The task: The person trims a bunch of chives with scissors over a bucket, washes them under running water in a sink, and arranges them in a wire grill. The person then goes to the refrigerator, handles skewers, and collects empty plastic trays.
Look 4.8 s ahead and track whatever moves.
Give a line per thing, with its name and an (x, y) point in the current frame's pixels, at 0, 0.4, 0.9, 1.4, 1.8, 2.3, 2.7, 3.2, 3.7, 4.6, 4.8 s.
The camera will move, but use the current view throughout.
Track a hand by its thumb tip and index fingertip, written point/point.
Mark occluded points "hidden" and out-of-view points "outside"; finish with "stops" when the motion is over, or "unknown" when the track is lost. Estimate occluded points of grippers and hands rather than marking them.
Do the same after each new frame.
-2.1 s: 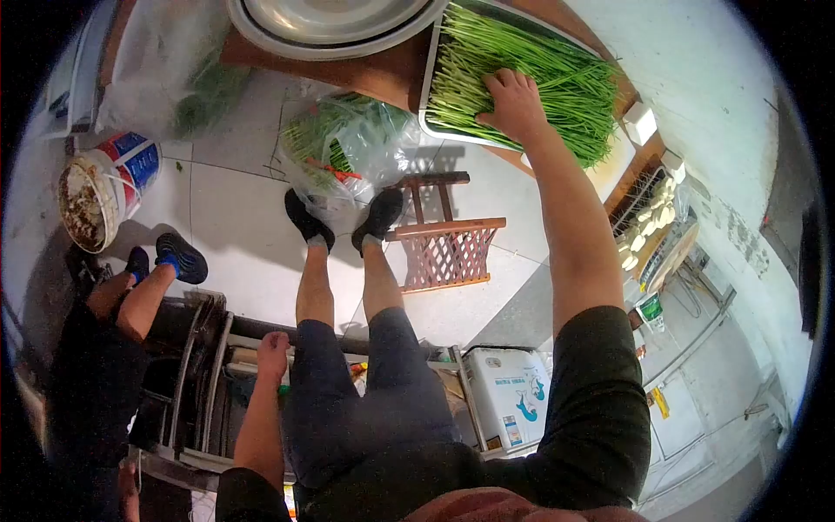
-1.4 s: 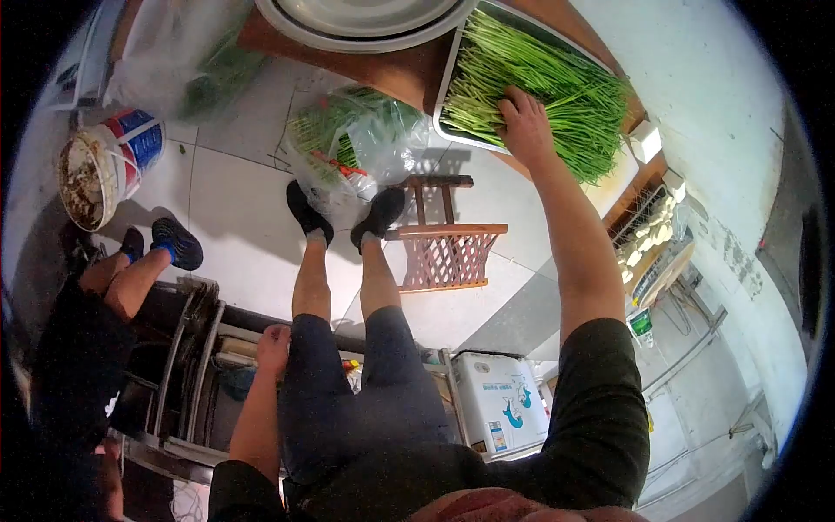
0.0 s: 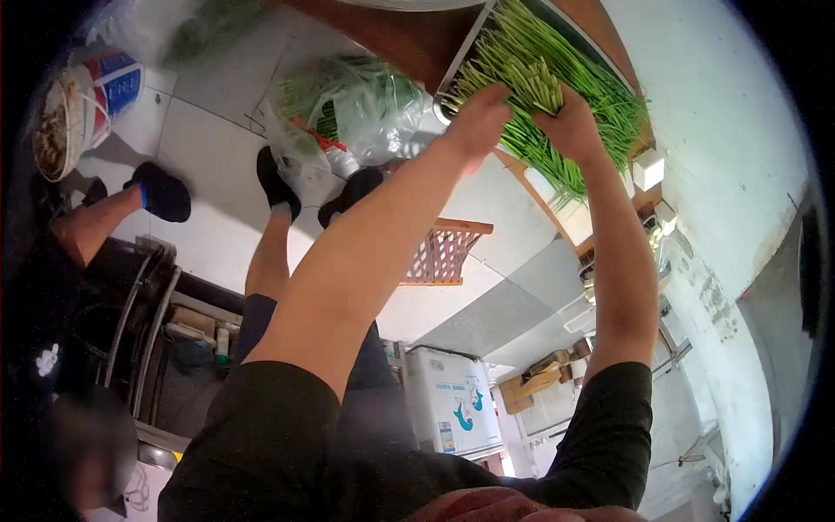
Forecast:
bunch of green chives: (548, 107) (551, 118) (631, 150) (615, 176) (599, 191) (603, 147) (587, 140) (606, 135) (565, 126) (668, 192) (710, 282)
left hand: (514, 113)/(517, 92) (525, 126)/(535, 110) (498, 137)/(512, 103) (523, 137)/(531, 91) (554, 79)/(549, 88) (570, 148)/(574, 139) (529, 151)/(536, 137) (462, 100)/(472, 91) (497, 108)/(499, 95) (522, 135)/(536, 103) (522, 136)/(536, 103)
right hand: (533, 113)/(538, 88) (527, 121)/(537, 95) (623, 136)/(631, 126) (592, 183)/(601, 166) (579, 217)/(584, 190) (577, 148)/(588, 122) (562, 146)/(572, 127) (574, 134)/(584, 119) (546, 134)/(553, 110) (699, 194)/(701, 182) (769, 364)/(774, 337)

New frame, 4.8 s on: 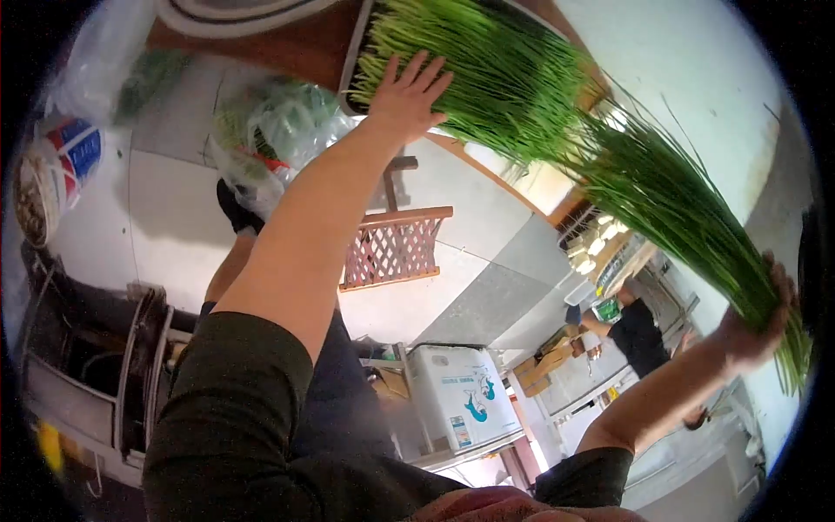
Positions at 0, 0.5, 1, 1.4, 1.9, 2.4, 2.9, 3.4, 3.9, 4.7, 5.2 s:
bunch of green chives: (691, 224) (654, 390) outside hidden outside outside (195, 512) (205, 520) outside stops
left hand: (443, 111)/(450, 73) (640, 417)/(682, 275) outside unknown
right hand: (781, 311)/(782, 277) (698, 372)/(712, 349) unknown

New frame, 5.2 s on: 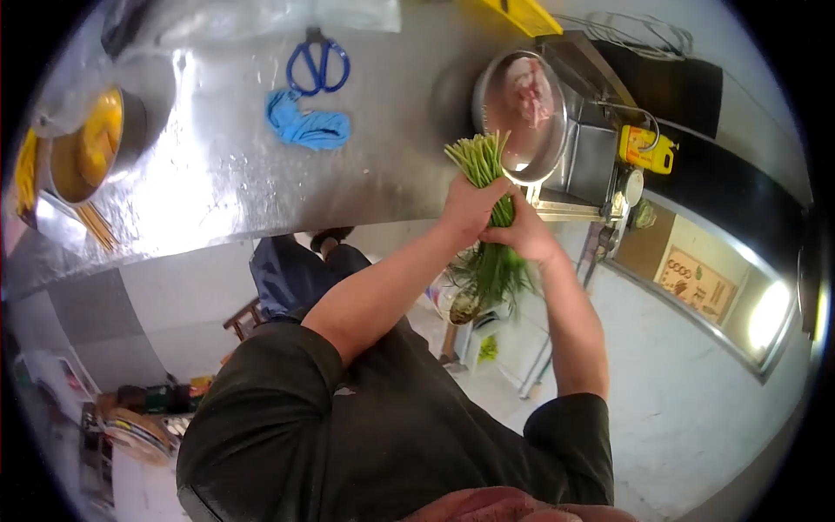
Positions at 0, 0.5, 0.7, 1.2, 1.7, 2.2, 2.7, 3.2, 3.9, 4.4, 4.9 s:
bunch of green chives: (494, 222) (511, 259) (494, 262) (475, 271) (468, 271) (455, 280) (448, 281) (445, 282) (462, 260) (467, 267) (453, 257)
left hand: (504, 185)/(501, 172) (540, 178)/(519, 145) (499, 156)/(504, 145) (475, 161)/(484, 154) (484, 160)/(481, 141) (468, 160)/(471, 156) (458, 166)/(468, 168) (466, 155)/(469, 147) (471, 188)/(462, 185) (487, 184)/(486, 154) (452, 174)/(428, 138)
right hand: (482, 235)/(494, 184) (496, 256)/(496, 232) (486, 260)/(482, 229) (473, 263)/(454, 241) (465, 250)/(444, 242) (448, 260)/(431, 253) (442, 268)/(416, 250) (438, 270)/(428, 260) (443, 232)/(441, 204) (435, 245)/(431, 208) (427, 237)/(419, 216)

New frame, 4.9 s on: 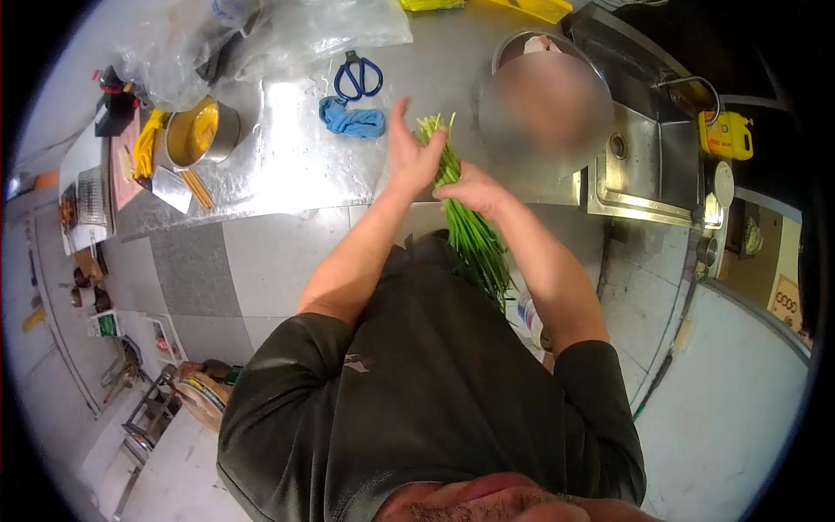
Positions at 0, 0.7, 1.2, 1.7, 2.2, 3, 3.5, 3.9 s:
bunch of green chives: (463, 211) (535, 124) (523, 106) (525, 167) (568, 253) (591, 297) (586, 304) (599, 279)
left hand: (436, 126)/(406, 101) (466, 118)/(489, 108) (450, 130)/(469, 117) (496, 124)/(500, 128) (544, 176)/(546, 183) (605, 231)/(608, 237) (619, 236)/(620, 244) (657, 284)/(652, 274)
right hand: (438, 194)/(436, 180) (443, 80)/(437, 55) (475, 131)/(464, 112) (510, 178)/(506, 130) (556, 228)/(564, 218) (615, 248)/(614, 247) (630, 245)/(632, 233) (571, 287)/(603, 261)

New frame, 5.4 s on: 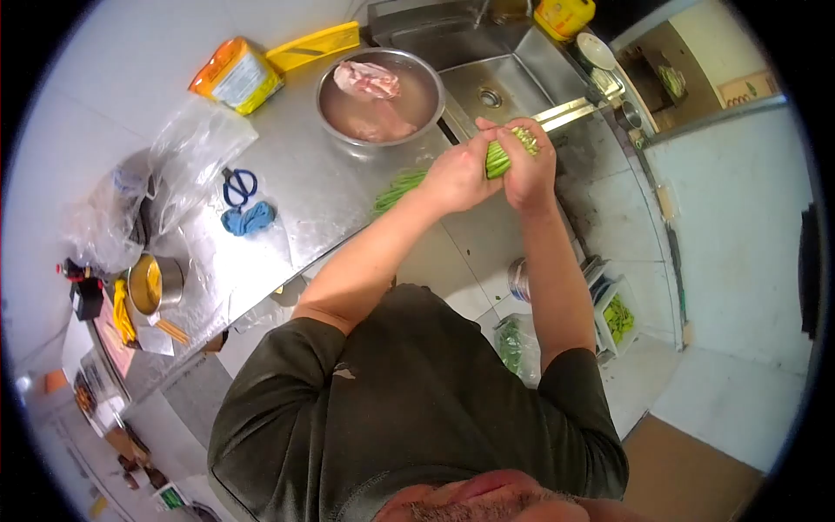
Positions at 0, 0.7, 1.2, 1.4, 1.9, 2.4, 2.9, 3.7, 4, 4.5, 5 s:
bunch of green chives: (467, 170) (316, 228) (247, 266) (252, 263) (265, 250) (436, 218) (567, 269) (578, 271) (567, 272) (556, 265) (552, 257)
blue-handled scissors: (236, 184) (236, 184) (232, 184) (235, 182) (281, 173) (524, 233) (570, 316) (570, 304) (558, 307) (554, 308) (553, 301)
left hand: (503, 185)/(490, 139) (335, 204)/(331, 170) (245, 246)/(247, 248) (251, 241)/(252, 241) (243, 220)/(247, 218) (468, 202)/(463, 200) (578, 284)/(573, 277) (580, 284)/(577, 280) (569, 284)/(564, 280) (558, 282)/(554, 277) (554, 280)/(552, 274)
right hand: (502, 132)/(504, 126) (291, 170)/(292, 168) (230, 191)/(240, 176) (232, 191)/(240, 174) (284, 183)/(295, 173) (512, 249)/(527, 239) (571, 317)/(575, 311) (581, 299)/(570, 304) (567, 301)/(558, 312) (565, 303)/(554, 311) (564, 294)/(554, 304)

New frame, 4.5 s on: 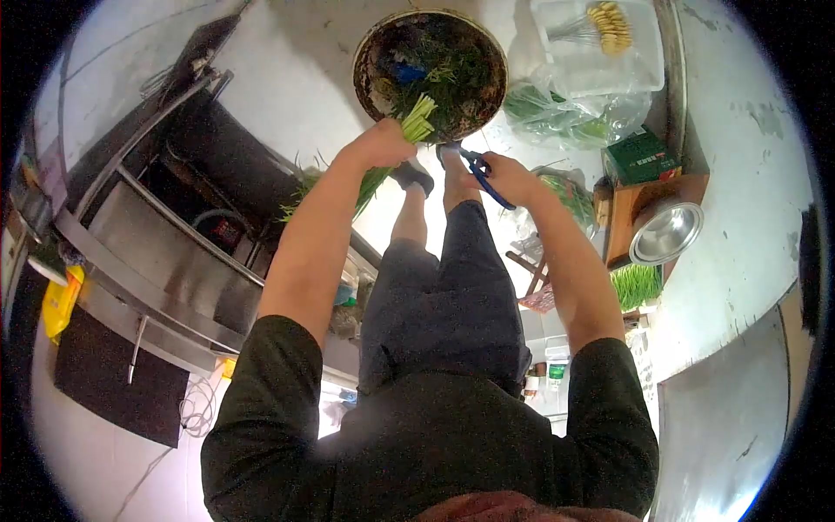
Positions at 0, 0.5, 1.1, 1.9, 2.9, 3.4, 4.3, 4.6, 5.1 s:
bunch of green chives: (365, 167) (349, 169) (348, 169) (365, 204) (361, 200) (355, 179) (354, 149) (367, 149) (378, 149)
blue-handled scissors: (476, 167) (458, 162) (461, 155) (391, 164) (389, 194) (374, 184) (433, 231) (417, 214) (424, 197)
left hand: (410, 152)/(399, 154) (407, 148)/(395, 139) (408, 154)/(396, 140) (324, 149)/(327, 152) (275, 165)/(314, 130) (332, 171)/(347, 148) (305, 159)/(314, 153) (317, 153)/(327, 143) (338, 147)/(348, 144)
right hand: (463, 177)/(483, 170) (441, 166)/(466, 166) (441, 159)/(459, 155) (366, 211)/(367, 183) (382, 235)/(382, 197) (382, 207)/(392, 160) (422, 249)/(428, 249) (404, 237)/(405, 231) (413, 199)/(416, 217)

